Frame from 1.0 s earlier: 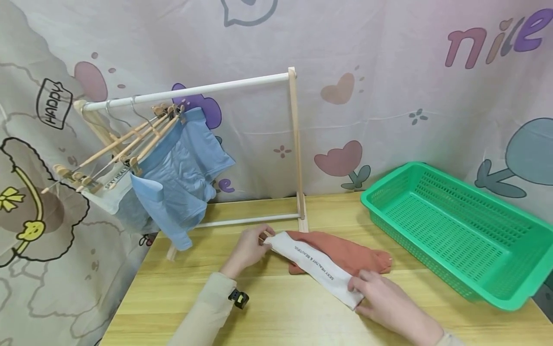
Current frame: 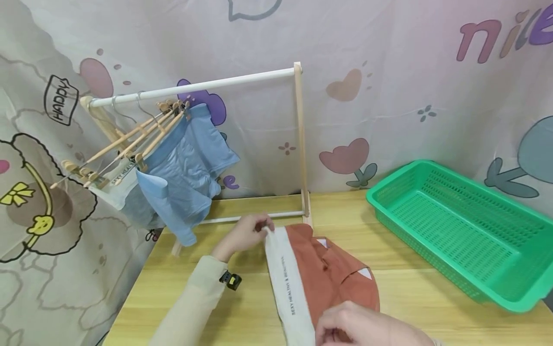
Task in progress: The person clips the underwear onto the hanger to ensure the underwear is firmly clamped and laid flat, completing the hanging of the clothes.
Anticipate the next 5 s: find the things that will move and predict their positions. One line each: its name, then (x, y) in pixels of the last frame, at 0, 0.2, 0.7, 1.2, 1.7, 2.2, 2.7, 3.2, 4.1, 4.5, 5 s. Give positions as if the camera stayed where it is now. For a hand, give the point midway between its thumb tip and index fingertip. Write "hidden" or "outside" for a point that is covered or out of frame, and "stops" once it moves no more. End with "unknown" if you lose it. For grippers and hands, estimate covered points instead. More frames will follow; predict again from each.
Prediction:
rust-orange underwear with white waistband: (318, 281) (320, 290) (321, 290) (340, 286) (339, 287) (341, 287) (342, 287) (342, 285) (340, 278) (338, 281) (335, 283)
left hand: (264, 232) (260, 240) (280, 242) (300, 234) (305, 240) (311, 254) (299, 256) (293, 255) (289, 249) (289, 248) (283, 244)
right hand: (318, 337) (325, 285) (328, 257) (372, 272) (346, 251) (353, 261) (328, 248) (325, 249) (311, 294) (326, 266) (336, 261)

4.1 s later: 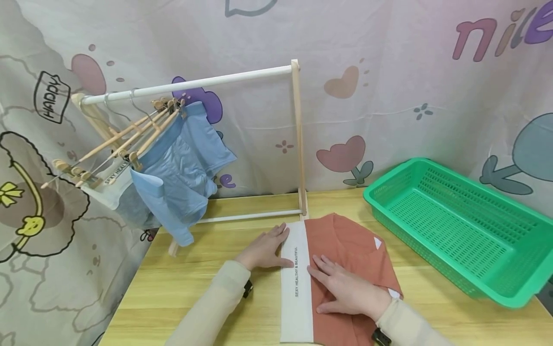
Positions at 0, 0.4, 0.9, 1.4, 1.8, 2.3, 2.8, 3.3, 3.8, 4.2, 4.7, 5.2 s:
wooden clip hanger: (111, 140) (111, 140) (111, 140) (111, 140) (111, 140) (111, 140) (111, 140) (111, 140) (114, 138) (115, 138) (117, 138) (122, 138)
left hand: (287, 248) (286, 247) (280, 243) (224, 201) (159, 189) (102, 189) (59, 177) (29, 161) (49, 160) (49, 154) (61, 162) (82, 171)
right hand: (308, 293) (323, 265) (333, 259) (324, 256) (315, 257) (312, 258) (303, 255) (296, 255) (295, 253) (297, 254) (298, 256) (298, 258)

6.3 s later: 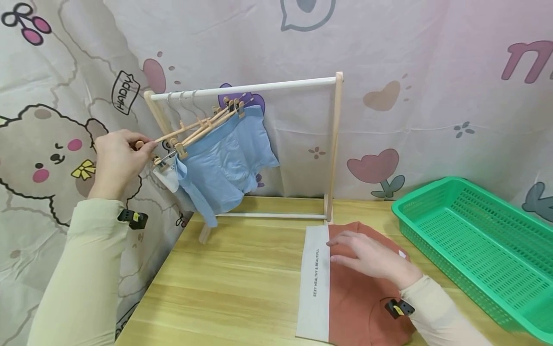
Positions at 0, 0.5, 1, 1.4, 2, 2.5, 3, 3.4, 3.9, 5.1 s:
wooden clip hanger: (179, 132) (166, 119) (147, 128) (123, 144) (115, 156) (184, 181) (262, 229) (276, 247) (276, 254) (290, 265)
left hand: (144, 143) (131, 133) (103, 148) (70, 170) (58, 188) (140, 213) (230, 254) (248, 273) (253, 283) (280, 301)
right hand: (325, 255) (326, 243) (326, 250) (324, 253) (324, 254) (326, 259) (327, 266) (323, 267) (317, 269) (306, 332)

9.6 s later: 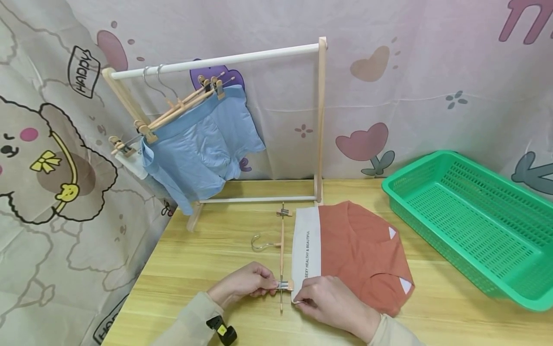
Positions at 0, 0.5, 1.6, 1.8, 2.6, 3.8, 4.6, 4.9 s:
rust-orange underwear with white waistband: (347, 258) (347, 258) (347, 259) (348, 259) (342, 268) stops
left hand: (271, 294) (274, 295) (279, 299) (278, 300) (270, 240) (274, 215) (277, 220) (277, 220)
right hand: (291, 309) (291, 310) (289, 311) (289, 313) (298, 222) (292, 210) stops

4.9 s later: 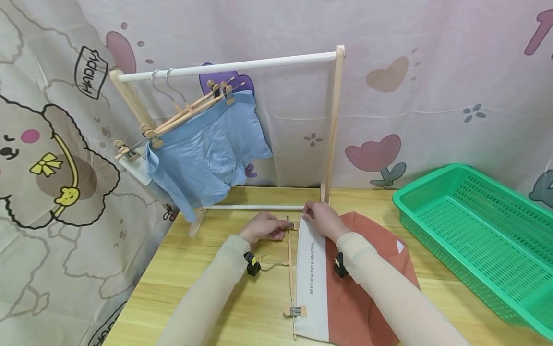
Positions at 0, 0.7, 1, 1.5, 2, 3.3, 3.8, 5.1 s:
left hand: (283, 230) (280, 226) (281, 224) (283, 223) (287, 224) (291, 228) (287, 229) (291, 302)
right hand: (298, 217) (298, 215) (298, 214) (297, 214) (296, 214) (307, 213) (324, 203) (325, 162)

